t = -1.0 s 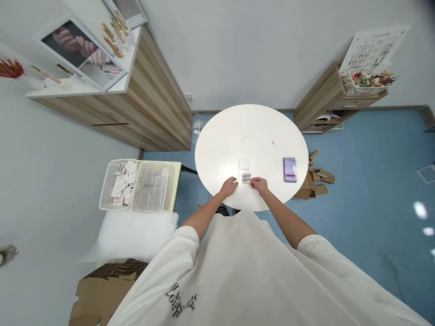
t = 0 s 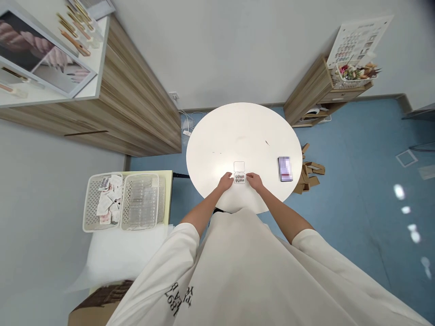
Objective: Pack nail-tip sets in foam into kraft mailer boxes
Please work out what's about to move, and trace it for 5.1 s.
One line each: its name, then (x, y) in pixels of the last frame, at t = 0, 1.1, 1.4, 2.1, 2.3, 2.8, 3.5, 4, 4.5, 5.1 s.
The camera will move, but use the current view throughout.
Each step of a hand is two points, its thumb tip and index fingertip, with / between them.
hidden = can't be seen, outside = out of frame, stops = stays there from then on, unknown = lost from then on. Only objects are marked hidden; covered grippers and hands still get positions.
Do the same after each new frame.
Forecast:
card of nail tips: (239, 178) (239, 178) (239, 178) (240, 178) (240, 176) (238, 177) (213, 172) stops
small clear plastic case: (239, 173) (239, 173) (239, 174) (238, 177) (238, 176) (238, 177) (213, 172) stops
left hand: (233, 179)/(233, 174) (234, 171)/(233, 164) (233, 173)/(233, 167) (231, 187)/(236, 179) (232, 193)/(239, 184) (231, 196)/(237, 185) (207, 193)/(214, 180) (206, 203)/(211, 187) (215, 222)/(215, 207) (190, 246)/(190, 233)
right hand: (247, 179)/(246, 176) (246, 163)/(244, 163) (247, 164)/(244, 165) (244, 183)/(243, 177) (244, 189)/(243, 181) (242, 193)/(241, 181) (220, 191)/(218, 175) (225, 202)/(224, 186) (242, 216)/(238, 206) (215, 232)/(211, 223)

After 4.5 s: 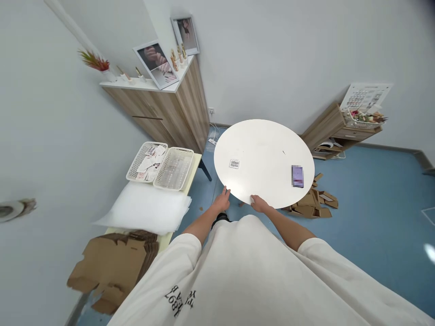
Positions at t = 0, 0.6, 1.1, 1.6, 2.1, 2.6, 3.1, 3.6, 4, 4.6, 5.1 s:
white foam sheet: hidden hidden hidden hidden (160, 202) (159, 203) (199, 201) (219, 190) (240, 180) (238, 180) (246, 178)
left hand: (228, 202)/(230, 190) (204, 214)/(205, 205) (176, 222)/(179, 214) (176, 224)/(180, 214) (170, 223)/(173, 216) (169, 222)/(173, 216) (182, 216)/(188, 210) (218, 199)/(222, 192) (242, 186)/(243, 181) (246, 189)/(247, 186) (246, 186)/(247, 182)
right hand: (252, 204)/(250, 197) (227, 209)/(225, 203) (194, 220)/(193, 214) (187, 219)/(187, 213) (176, 214)/(177, 209) (173, 213)/(172, 208) (202, 204)/(200, 199) (239, 184)/(238, 178) (265, 175)/(266, 169) (263, 189)/(258, 184) (266, 184)/(267, 178)

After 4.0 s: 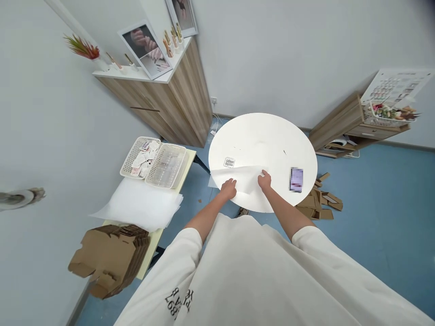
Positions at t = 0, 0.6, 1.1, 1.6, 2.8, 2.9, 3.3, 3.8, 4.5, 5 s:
card of nail tips: (229, 162) (229, 162) (229, 162) (229, 162) (231, 163) (231, 162) (232, 163) (254, 171) stops
small clear plastic case: (229, 162) (229, 162) (229, 162) (229, 162) (231, 163) (231, 163) (232, 163) (254, 171) stops
white foam sheet: (237, 178) (235, 177) (244, 176) (250, 168) (254, 172) stops
left hand: (234, 189)/(236, 182) (238, 192)/(240, 188) (239, 188)/(241, 183) (240, 185)/(242, 182) (225, 165)/(230, 162) (225, 165)/(231, 162) (227, 166)/(233, 161) (248, 175)/(254, 169) stops
right hand: (260, 177)/(263, 171) (257, 192)/(252, 186) (261, 187)/(263, 180) (252, 186)/(253, 180) (254, 187)/(255, 182) (253, 189)/(254, 184) (254, 191)/(254, 184) (258, 192)/(255, 187) (258, 191)/(254, 189) (260, 185)/(257, 184)

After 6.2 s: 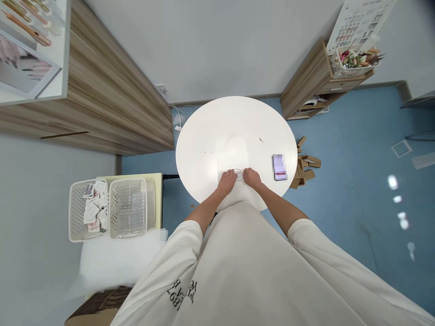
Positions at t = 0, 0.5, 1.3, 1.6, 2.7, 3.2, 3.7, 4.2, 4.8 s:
white foam sheet: (235, 160) (234, 161) (232, 161) (232, 160) (232, 166) (232, 168) stops
left hand: (231, 183)/(236, 177) (232, 186)/(234, 179) (230, 182)/(231, 180) (229, 180)/(230, 171) (227, 188)/(231, 177) (227, 188)/(233, 180) (226, 193)/(234, 183) (222, 191)/(229, 185) (219, 184)/(213, 184)
right hand: (245, 174)/(244, 174) (242, 187)/(237, 181) (238, 181)/(235, 179) (236, 174)/(234, 171) (236, 186)/(236, 174) (241, 183)/(245, 180) (240, 184)/(243, 180) (235, 183)/(232, 179) (233, 185)/(232, 179)

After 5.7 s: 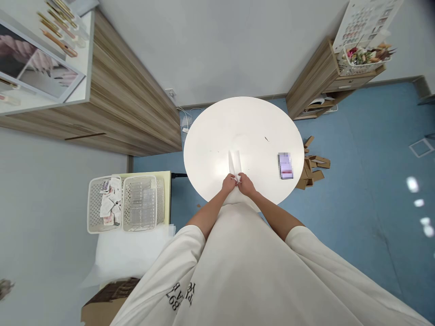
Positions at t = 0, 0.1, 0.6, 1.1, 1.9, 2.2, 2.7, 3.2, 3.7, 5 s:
white foam sheet: (235, 167) (235, 166) (235, 167) (236, 167) (235, 171) (234, 170) (235, 173) (233, 172) (234, 171) (200, 166)
left hand: (235, 181)/(235, 178) (235, 182)/(235, 177) (231, 185)/(236, 178) (234, 187)/(238, 177) (231, 188)/(231, 176) (230, 189)/(233, 178) (232, 189)/(234, 179) (230, 186)/(229, 177) (233, 190)/(238, 175) (201, 180)/(204, 168)
right hand: (241, 183)/(238, 176) (242, 184)/(239, 176) (243, 185)/(238, 180) (243, 188)/(237, 181) (238, 175)/(238, 172) (239, 179)/(236, 175) (242, 183)/(237, 178) (238, 172)/(236, 172) (240, 169)/(239, 162) (214, 175)/(214, 169)

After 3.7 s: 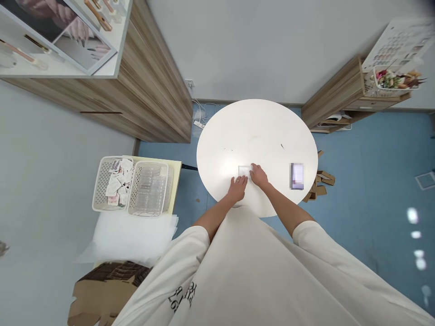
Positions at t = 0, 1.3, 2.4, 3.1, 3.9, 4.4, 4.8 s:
white foam sheet: (245, 172) (212, 162) stops
flat kraft mailer box blank: (97, 300) (97, 300) (97, 300) (97, 300) (97, 300) (109, 299) (110, 298)
left hand: (242, 191)/(249, 177) (211, 176)/(216, 165) (225, 217)/(224, 204) (180, 273)/(176, 260) (134, 313)/(132, 307) (135, 318)/(131, 312) (137, 317)/(132, 308)
right hand: (252, 171)/(252, 165) (225, 173)/(225, 167) (249, 212)/(245, 205) (198, 253)/(194, 246) (148, 296)/(145, 291) (145, 295)/(141, 292) (142, 295)/(136, 291)

